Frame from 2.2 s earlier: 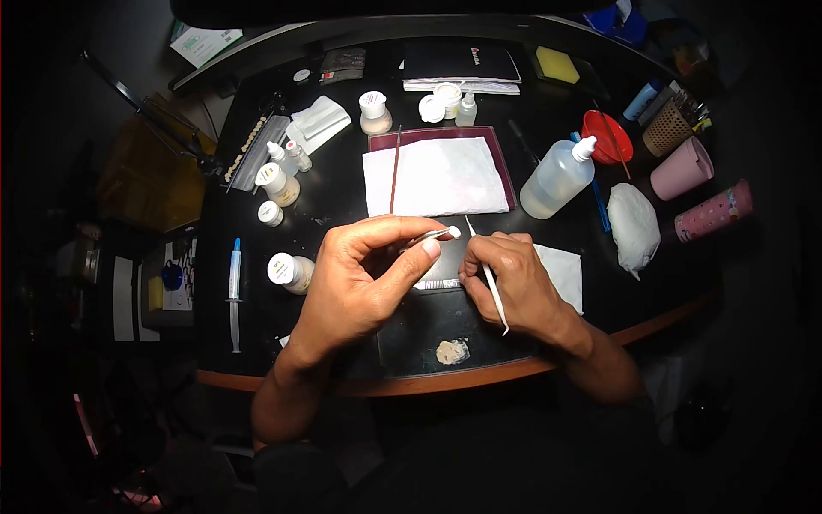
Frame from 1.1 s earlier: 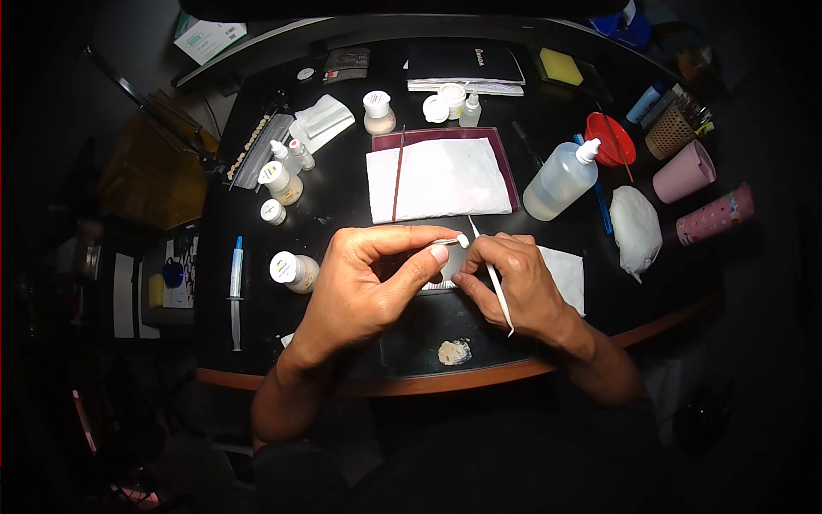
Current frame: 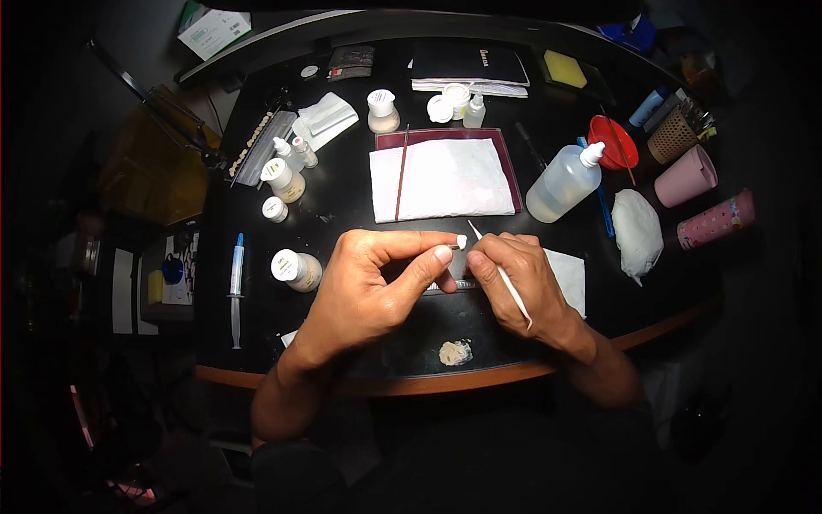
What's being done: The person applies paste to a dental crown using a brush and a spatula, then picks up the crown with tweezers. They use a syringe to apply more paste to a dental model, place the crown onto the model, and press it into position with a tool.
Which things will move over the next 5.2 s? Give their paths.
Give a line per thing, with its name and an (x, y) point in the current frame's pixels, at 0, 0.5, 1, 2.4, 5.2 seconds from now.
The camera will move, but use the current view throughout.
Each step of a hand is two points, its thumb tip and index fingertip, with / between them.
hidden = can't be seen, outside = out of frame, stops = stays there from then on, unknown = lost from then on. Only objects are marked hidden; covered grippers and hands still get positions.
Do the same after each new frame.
metal tweezers: (452, 247) (451, 242) (443, 232) (465, 250) (464, 251)
small white dental crown: (461, 240) (455, 231) (453, 221) (472, 235) (474, 238)
white double-ended dental spatula: (503, 275) (506, 273) (542, 276) (509, 294) (509, 296)
left hand: (445, 251)/(459, 240) (444, 247)/(456, 249) (439, 241)/(450, 253) (459, 259)/(476, 260) (459, 259)/(477, 259)
right hand: (471, 257)/(482, 273) (474, 253)/(477, 248) (521, 264)/(530, 252) (492, 296)/(506, 291) (490, 298)/(507, 295)

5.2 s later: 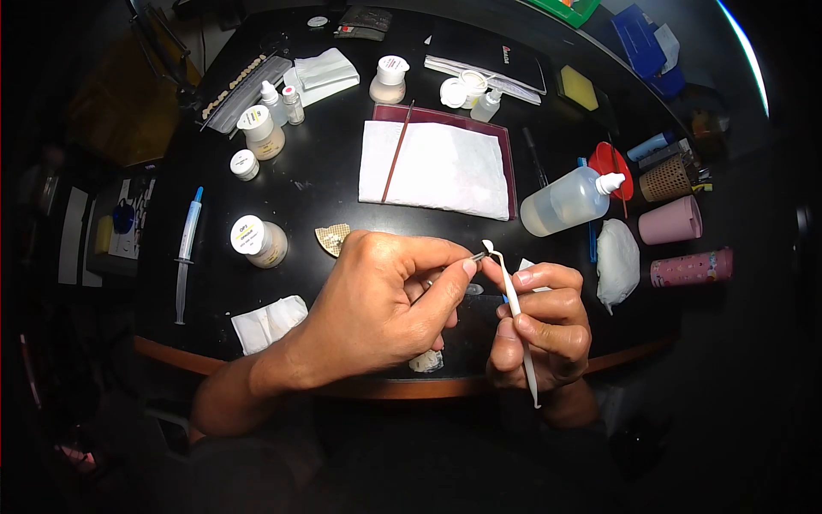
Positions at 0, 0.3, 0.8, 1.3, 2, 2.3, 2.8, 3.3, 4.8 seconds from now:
metal tweezers: (474, 258) (474, 257) (474, 257) hidden hidden hidden (476, 261) hidden (244, 195)
small white dental crown: (488, 245) (488, 245) (487, 244) hidden hidden hidden (489, 250) hidden (269, 174)
white double-ended dental spatula: (518, 317) (518, 317) (516, 317) (517, 316) (523, 318) (522, 317) (523, 320) (525, 322) (365, 269)
powder jar with white flip lid: (258, 240) (258, 240) (258, 240) (258, 240) (258, 240) (258, 240) (258, 240) (258, 240) (265, 256)
right hand: (492, 315)/(520, 318) (491, 315)/(518, 318) (486, 315)/(513, 315) (489, 315)/(515, 317) (500, 309)/(525, 312) (498, 309)/(524, 313) (501, 314)/(525, 317) (503, 315)/(528, 317) (321, 292)/(346, 254)

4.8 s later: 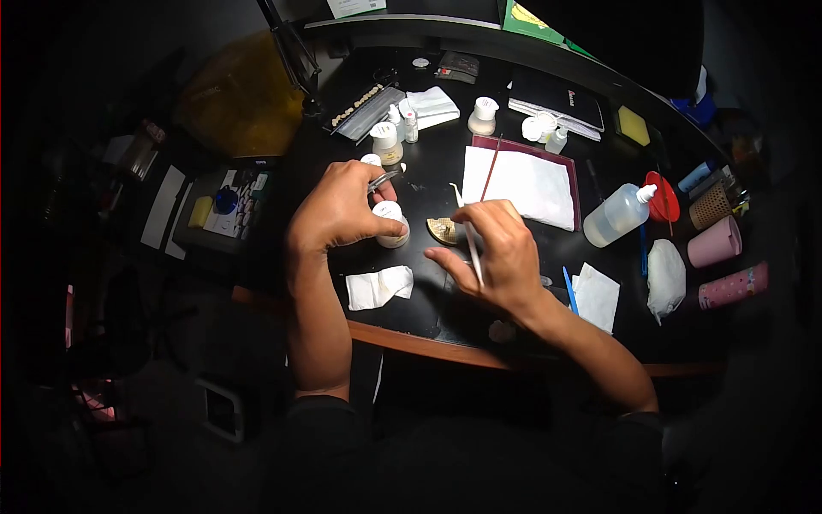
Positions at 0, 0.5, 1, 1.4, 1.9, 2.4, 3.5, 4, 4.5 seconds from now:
metal tweezers: (383, 179) (370, 178) (372, 176) (377, 177) (376, 177) (386, 179) (443, 195) (462, 210) (466, 213)
small white dental crown: (403, 167) (394, 164) (392, 164) (396, 165) (396, 165) (405, 167) (461, 187) (480, 207) (483, 210)
white double-ended dental spatula: (470, 238) (434, 225) (444, 262) (441, 260) (427, 269) (472, 298) (528, 363) (530, 360) (533, 358)
powder jar with white flip lid: (392, 225) (393, 233) (387, 234) (390, 237) (390, 237) (392, 236) (414, 238) hidden hidden
left hand: (400, 233)/(384, 202) (393, 215)/(380, 204) (393, 212)/(374, 207) (398, 215)/(373, 207) (397, 215)/(374, 209) (410, 228)/(378, 209) (433, 199)/(446, 214) (454, 211)/(439, 236) (455, 217)/(454, 228)
right hand: (435, 252)/(458, 225) (400, 248)/(426, 211) (433, 260)/(428, 250) (441, 260)/(431, 253) (426, 271)/(414, 264) (452, 288)/(449, 278) (523, 349)/(522, 352) stops

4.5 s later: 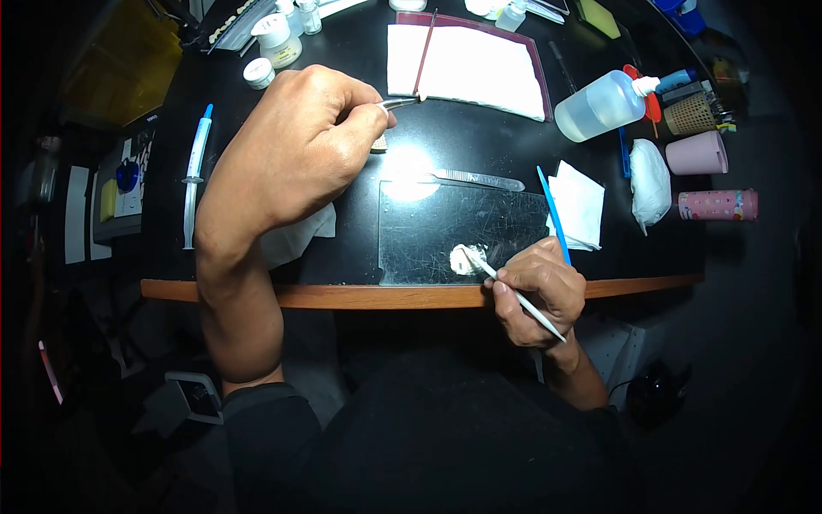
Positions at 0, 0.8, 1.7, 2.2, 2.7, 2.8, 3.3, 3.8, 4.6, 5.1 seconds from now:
metal tweezers: (396, 103) (399, 107) (402, 110) (403, 113) (404, 114) (405, 114) (405, 115) (405, 116) (462, 121) (493, 136)
small white dental crown: (423, 95) (427, 99) (429, 103) (431, 104) (432, 105) (431, 105) (433, 107) (433, 107) (493, 110) (507, 122)
white double-ended dental spatula: (518, 297) (516, 298) (515, 300) (514, 300) (515, 302) (514, 305) (515, 301) (515, 302) (600, 189) (579, 192)
left hand: (378, 110)/(380, 128) (382, 115)/(382, 126) (386, 118)/(385, 127) (388, 120)/(384, 130) (387, 121)/(385, 131) (387, 121)/(385, 132) (390, 122)/(384, 132) (388, 122)/(386, 133) (472, 127)/(486, 117) (491, 144)/(503, 149)

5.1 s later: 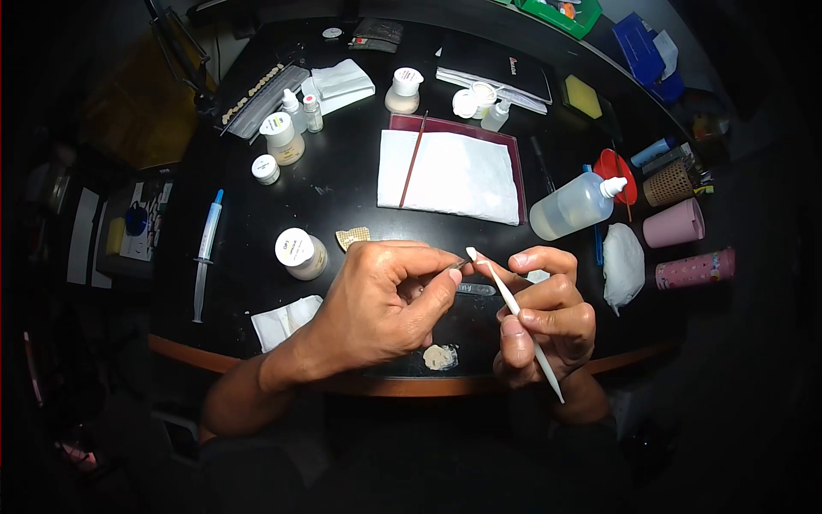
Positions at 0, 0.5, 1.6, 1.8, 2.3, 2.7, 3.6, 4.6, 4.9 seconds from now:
metal tweezers: (459, 266) (458, 271) (457, 271) (456, 271) (455, 271) (459, 268) (460, 267) (454, 258) (436, 244)
small white dental crown: (471, 253) (476, 258) (473, 259) (472, 258) (472, 258) (470, 253) (469, 254) (462, 242) (443, 229)
white double-ended dental spatula: (521, 321) (524, 327) (521, 328) (521, 328) (519, 329) (517, 324) (517, 326) (521, 322) (536, 313)
left hand: (455, 276)/(467, 275) (456, 280)/(469, 273) (455, 281)/(473, 272) (455, 283)/(471, 275) (452, 280)/(466, 275) (456, 278)/(472, 282) (454, 280)/(470, 283) (453, 267)/(465, 278) (442, 254)/(442, 253)
right hand: (503, 314)/(522, 311) (502, 315)/(523, 314) (498, 312)/(520, 314) (498, 313)/(520, 315) (496, 314)/(521, 315) (493, 306)/(516, 314) (489, 309)/(514, 313) (498, 303)/(519, 307) (514, 298)/(535, 296)

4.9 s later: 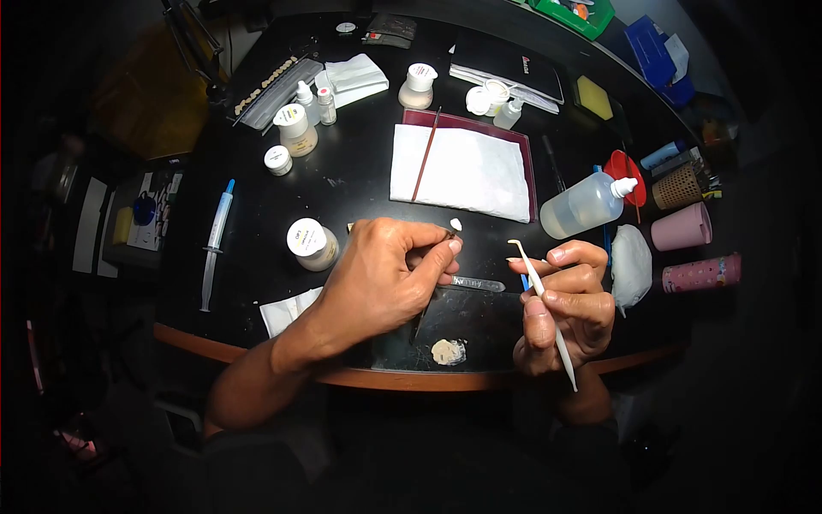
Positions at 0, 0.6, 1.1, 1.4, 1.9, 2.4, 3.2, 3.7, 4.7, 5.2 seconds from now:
metal tweezers: (448, 238) (460, 244) (467, 247) (464, 252) (474, 257) stops
small white dental crown: (456, 224) (468, 233) (482, 243) (476, 240) (480, 243) stops
white double-ended dental spatula: (547, 308) (529, 307) (548, 306) (547, 307) (534, 310) stops
left hand: (455, 248)/(454, 247) (456, 255)/(458, 247) (459, 256)/(468, 239) (462, 262)/(466, 254) (472, 268)/(479, 270) stops
right hand: (525, 294)/(547, 292) (507, 293)/(522, 285) (530, 298)/(544, 286) (530, 299)/(543, 286) (510, 295)/(529, 294) (504, 296)/(525, 298) stops

